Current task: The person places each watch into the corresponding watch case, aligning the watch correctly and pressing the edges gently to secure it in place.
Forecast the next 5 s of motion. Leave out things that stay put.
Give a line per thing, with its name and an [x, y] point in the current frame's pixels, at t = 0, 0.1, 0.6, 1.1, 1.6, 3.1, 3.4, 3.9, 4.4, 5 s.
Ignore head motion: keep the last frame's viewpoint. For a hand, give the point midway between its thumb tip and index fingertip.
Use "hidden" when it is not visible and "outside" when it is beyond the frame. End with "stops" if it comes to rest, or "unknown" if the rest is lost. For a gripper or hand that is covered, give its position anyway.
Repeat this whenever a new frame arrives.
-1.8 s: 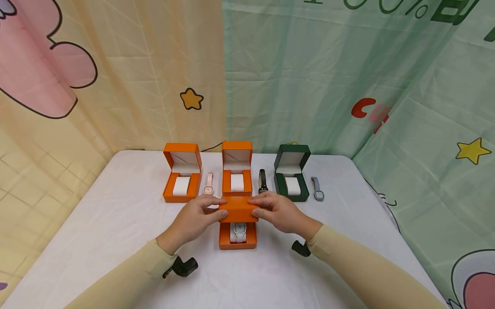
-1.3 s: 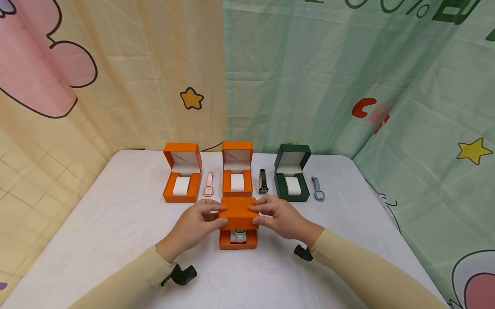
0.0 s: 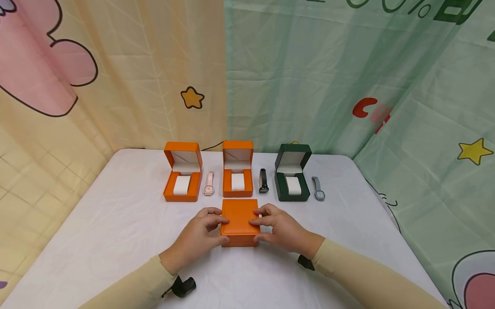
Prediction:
left hand: [228, 232] [228, 232] [228, 232] [228, 232] [225, 232] [172, 180] [173, 183] [176, 185] stops
right hand: [250, 233] [250, 233] [250, 233] [250, 233] [250, 233] [211, 184] [207, 188] [206, 189] [200, 183] [206, 190]

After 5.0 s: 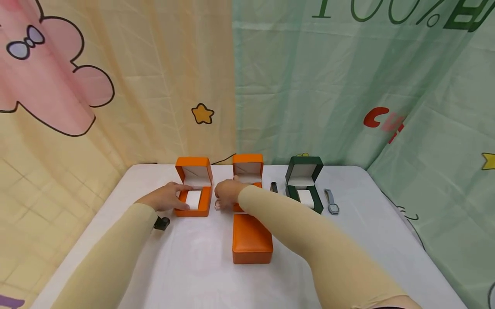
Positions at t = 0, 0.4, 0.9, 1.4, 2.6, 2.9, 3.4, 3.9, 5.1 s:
pink wristwatch: [218, 205] [217, 205] [217, 205] [217, 205] [217, 197] [217, 195] [218, 192] [219, 190] [222, 183]
white watch cushion: [193, 199] [194, 199] [193, 199] [193, 199] [193, 196] [192, 195] [192, 193] [190, 187] [198, 187]
left hand: [188, 199] [189, 200] [189, 201] [190, 200] [189, 198] [189, 197] [188, 195] [186, 189] [194, 188]
right hand: [216, 203] [217, 206] [216, 207] [216, 207] [212, 198] [213, 196] [214, 195] [214, 192] [217, 186]

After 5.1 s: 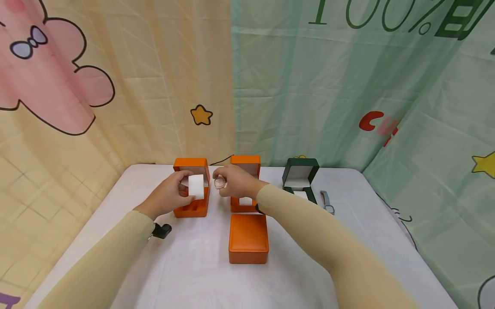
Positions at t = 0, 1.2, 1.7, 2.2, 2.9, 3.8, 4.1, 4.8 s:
pink wristwatch: [220, 183] [237, 178] [242, 184] stops
white watch cushion: [196, 186] [221, 181] [230, 183] [231, 185] stops
left hand: [191, 188] [217, 180] [226, 182] [228, 184] stops
right hand: [215, 186] [233, 182] [238, 188] stops

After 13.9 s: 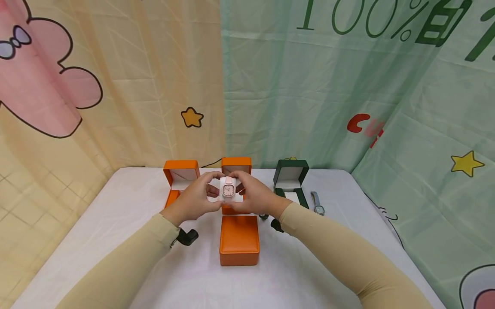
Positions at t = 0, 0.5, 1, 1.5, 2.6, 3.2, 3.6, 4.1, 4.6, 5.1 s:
pink wristwatch: [228, 191] [225, 188] [215, 185] [201, 186] [178, 190] [177, 195] [178, 197] [179, 198] stops
white watch cushion: [227, 190] [224, 187] [215, 186] [201, 188] [178, 192] [177, 198] [178, 201] [179, 202] stops
left hand: [222, 190] [218, 187] [210, 186] [196, 187] [174, 192] [173, 199] [174, 201] [174, 202] stops
right hand: [225, 192] [227, 189] [216, 188] [204, 190] [179, 196] [182, 205] [184, 206] [185, 206] stops

